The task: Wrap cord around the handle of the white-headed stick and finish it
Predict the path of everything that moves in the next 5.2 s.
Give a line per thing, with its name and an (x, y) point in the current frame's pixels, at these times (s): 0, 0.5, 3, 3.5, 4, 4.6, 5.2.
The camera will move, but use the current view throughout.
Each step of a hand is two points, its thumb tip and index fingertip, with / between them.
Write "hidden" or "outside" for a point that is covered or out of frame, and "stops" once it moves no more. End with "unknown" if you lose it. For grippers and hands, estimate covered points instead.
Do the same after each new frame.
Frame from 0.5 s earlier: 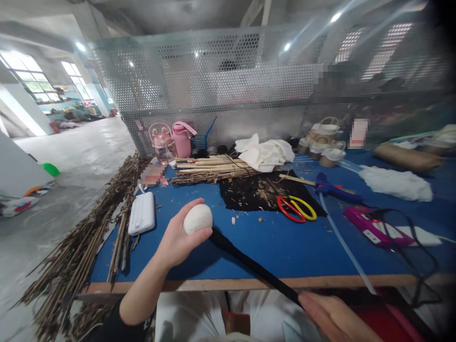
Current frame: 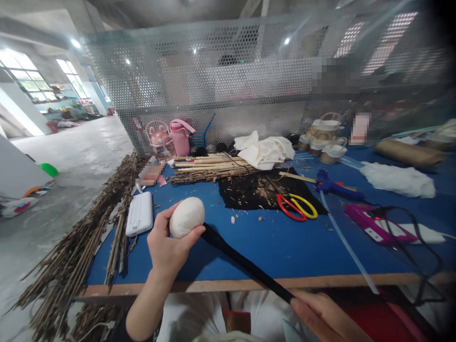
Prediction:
black stick with white padded head: (188, 218) (201, 219) (256, 284) (294, 263) (281, 242) (268, 240) (242, 226)
left hand: (199, 223)/(179, 206) (204, 229)/(193, 206) (239, 268)/(260, 254) (248, 253)/(251, 240) (228, 247)/(229, 243) (247, 257)/(256, 224) (242, 240)/(227, 203)

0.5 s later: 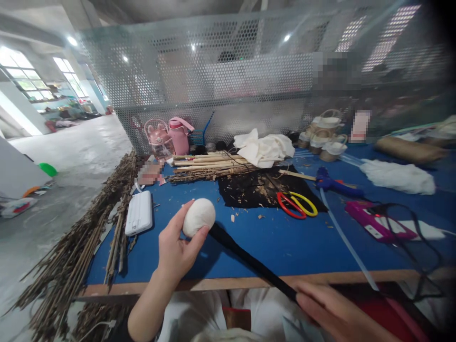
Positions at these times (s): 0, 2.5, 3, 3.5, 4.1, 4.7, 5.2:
black stick with white padded head: (199, 218) (256, 282) (293, 261) (281, 239) (267, 238) (241, 224) (248, 226)
left hand: (203, 228)/(192, 205) (238, 266)/(259, 252) (247, 251)/(250, 238) (227, 245)/(228, 241) (246, 256)/(255, 222) (240, 238)/(226, 202) (248, 247)/(240, 210)
right hand: (294, 292)/(284, 295) (298, 316)/(283, 284) (445, 202)/(383, 245) (308, 203)/(319, 233) (271, 164)/(271, 181) (261, 218)/(239, 202) (255, 245)/(256, 199)

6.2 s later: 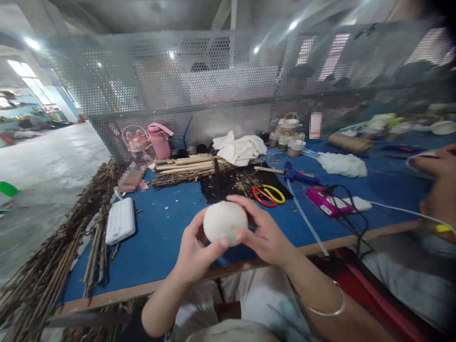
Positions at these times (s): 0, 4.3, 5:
black stick with white padded head: (225, 222) (221, 272) (221, 268)
scissors with red and yellow handles: (261, 190) (260, 210) (255, 196)
left hand: (227, 238)/(216, 209) (231, 291)/(240, 275) (231, 289)/(226, 272)
right hand: (237, 232)/(228, 198) (264, 212)/(250, 199) (245, 212)/(242, 192)

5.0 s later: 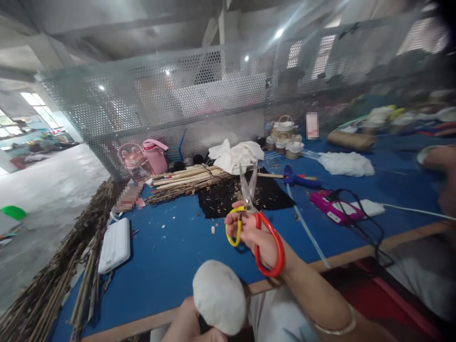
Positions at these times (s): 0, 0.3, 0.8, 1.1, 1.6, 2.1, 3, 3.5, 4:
black stick with white padded head: (219, 296) (200, 267) (179, 269) (152, 276) (191, 279) (184, 272) (201, 324) (194, 292) (204, 302)
scissors with red and yellow handles: (250, 211) (245, 225) (235, 261) (232, 273) (228, 264) (232, 263) (249, 300) (282, 248) (279, 252)
left hand: (229, 326)/(226, 299) (222, 289)/(219, 288) (201, 282)/(198, 303) (177, 297)/(177, 322) (209, 300)/(200, 322) (208, 302)/(203, 310) outside/(219, 295) (205, 322)/(209, 322) (212, 328)/(212, 335)
right hand: (240, 231)/(237, 207) (249, 227)/(228, 220) (240, 331)/(226, 305) (287, 280)/(259, 291) (239, 278)/(236, 294) (245, 284)/(241, 299) (247, 331)/(233, 321) (285, 236)/(281, 242) (283, 241)/(299, 283)

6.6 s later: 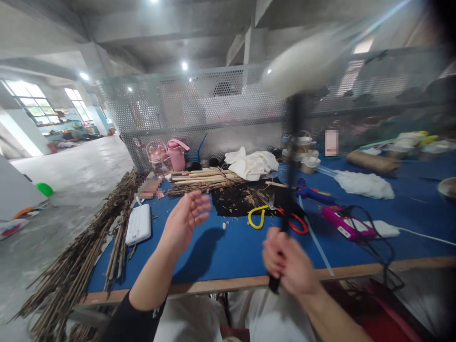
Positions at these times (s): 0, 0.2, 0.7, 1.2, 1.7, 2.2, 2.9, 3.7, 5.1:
black stick with white padded head: (299, 66) (275, 88) (243, 115) (229, 128) (201, 164) (264, 168) (249, 178) (245, 200) (299, 221)
left hand: (189, 192)/(200, 193) (189, 226)/(196, 230) (180, 233)/(185, 237) unknown

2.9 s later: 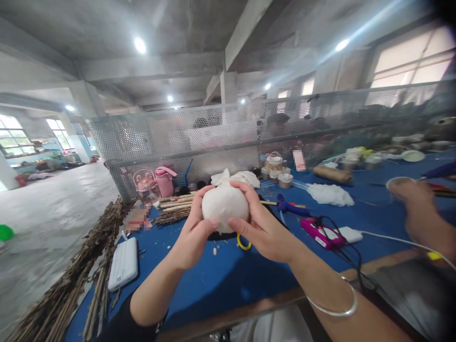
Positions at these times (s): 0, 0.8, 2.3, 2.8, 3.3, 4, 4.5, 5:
black stick with white padded head: (225, 207) (223, 228) (274, 239) (262, 317) (237, 324) (190, 289) (183, 293) (195, 292)
left hand: (217, 213)/(214, 189) (224, 236)/(210, 211) (220, 259)/(219, 230) unknown
right hand: (229, 219)/(230, 184) (228, 240)/(224, 210) (280, 235)/(253, 234) outside/(241, 264) (239, 306)/(221, 278) (231, 271)/(222, 262) (228, 334)/(213, 313) (236, 322)/(225, 305)

